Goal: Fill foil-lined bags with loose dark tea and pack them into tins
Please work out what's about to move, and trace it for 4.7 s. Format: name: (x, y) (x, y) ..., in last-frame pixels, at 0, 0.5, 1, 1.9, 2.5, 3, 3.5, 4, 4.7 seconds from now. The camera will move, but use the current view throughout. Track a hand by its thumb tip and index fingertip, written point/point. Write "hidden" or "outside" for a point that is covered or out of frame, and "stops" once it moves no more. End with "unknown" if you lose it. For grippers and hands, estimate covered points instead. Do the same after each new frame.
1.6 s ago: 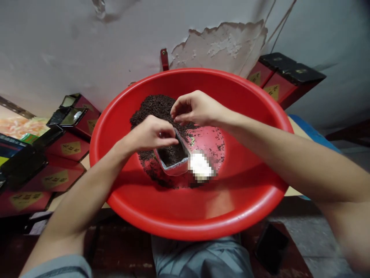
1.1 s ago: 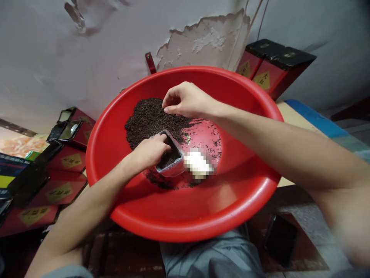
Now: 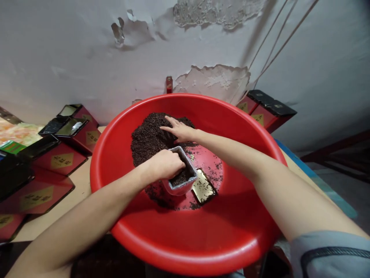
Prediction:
left hand: (177, 167)/(178, 169) (177, 169)/(179, 171) (178, 155)/(177, 158) (151, 150)/(143, 132) (156, 136)/(152, 128) (149, 135)/(150, 131) (177, 163)/(180, 158) (182, 162)/(181, 152) (159, 145)/(152, 128)
right hand: (177, 142)/(160, 127) (166, 133)/(155, 130) (170, 126)/(162, 127) (176, 168)/(170, 167) (186, 144)/(176, 151) (194, 137)/(182, 138) (194, 138)/(183, 137) (191, 140)/(183, 139) (192, 131)/(189, 130)

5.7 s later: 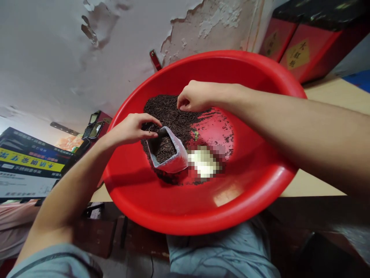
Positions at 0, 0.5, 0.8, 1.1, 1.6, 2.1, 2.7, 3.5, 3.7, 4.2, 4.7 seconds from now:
left hand: (158, 136)/(161, 128) (166, 152)/(169, 148) (162, 146)/(164, 146) (163, 151)/(170, 145) (158, 144)/(163, 145) (165, 151)/(169, 155) (159, 149)/(158, 155) (158, 146)/(169, 146) (156, 151)/(168, 154) (146, 142)/(164, 148) (164, 130)/(161, 114)
right hand: (181, 110)/(179, 110) (183, 111)/(178, 112) (183, 111)/(178, 111) (182, 112)/(178, 113) (183, 114)/(176, 114) (182, 113)/(176, 114) (181, 116)/(176, 117) (182, 114)/(176, 116) (182, 114)/(175, 116) (183, 114)/(176, 115) (188, 109)/(182, 104)

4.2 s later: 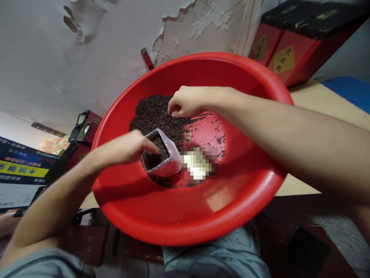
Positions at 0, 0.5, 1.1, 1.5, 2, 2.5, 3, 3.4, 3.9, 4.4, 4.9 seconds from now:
left hand: (137, 146)/(156, 151) (157, 131)/(154, 114) (145, 123)/(147, 119) (150, 139)/(154, 132) (155, 150)/(156, 144) (155, 125)/(146, 113) (154, 128)/(153, 127) (150, 121)/(149, 124) (155, 138)/(158, 131) (162, 131)/(155, 119) (150, 131)/(152, 127)
right hand: (175, 115)/(168, 116) (181, 110)/(174, 105) (186, 118)/(183, 110) (186, 118)/(183, 110) (186, 118)/(184, 111) (189, 120)/(185, 114) (186, 116)/(182, 111) (185, 119)/(182, 113) (184, 122)/(180, 114) (186, 124)/(182, 120) (181, 128)/(175, 125)

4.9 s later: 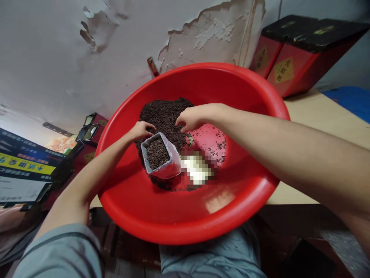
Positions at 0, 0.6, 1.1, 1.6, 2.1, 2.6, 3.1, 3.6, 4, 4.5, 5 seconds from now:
left hand: (153, 135)/(156, 131) (159, 161)/(169, 154) (156, 129)/(154, 113) (160, 139)/(160, 137) (149, 130)/(153, 125) (154, 147)/(157, 143) (159, 134)/(159, 121) unknown

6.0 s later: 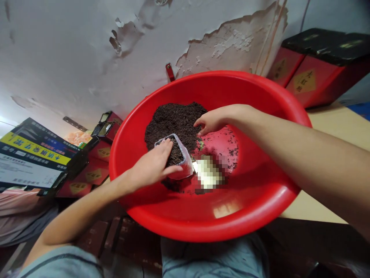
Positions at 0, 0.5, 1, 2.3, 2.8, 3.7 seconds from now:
black tin lid with gold inside: (208, 172) (208, 172) (208, 172) (201, 126) (151, 128) (159, 135)
left hand: (180, 168)/(173, 143) (183, 182)/(172, 149) (180, 142)/(176, 128) (145, 112)/(156, 107) (141, 107)/(149, 104) (141, 113)/(160, 115)
right hand: (200, 135)/(193, 130) (199, 137)/(193, 130) (196, 132)/(195, 126) (213, 116)/(215, 116) (174, 109)/(177, 112) (186, 133)/(189, 135)

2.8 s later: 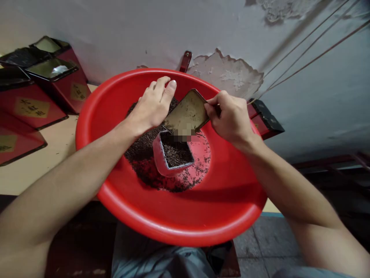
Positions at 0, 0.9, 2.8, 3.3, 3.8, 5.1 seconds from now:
black tin lid with gold inside: (187, 115) (202, 129) (225, 132) (250, 128) (215, 120) (217, 134)
left hand: (175, 81)/(172, 81) (197, 92)/(199, 105) (196, 117)/(193, 113) (201, 115)/(184, 125) (143, 130)/(140, 120) (180, 148)/(183, 148)
right hand: (207, 106)/(208, 110) (213, 136)/(217, 139) (217, 124)/(225, 127) (213, 134)/(223, 136) (211, 122)/(210, 120) (212, 130)/(213, 130)

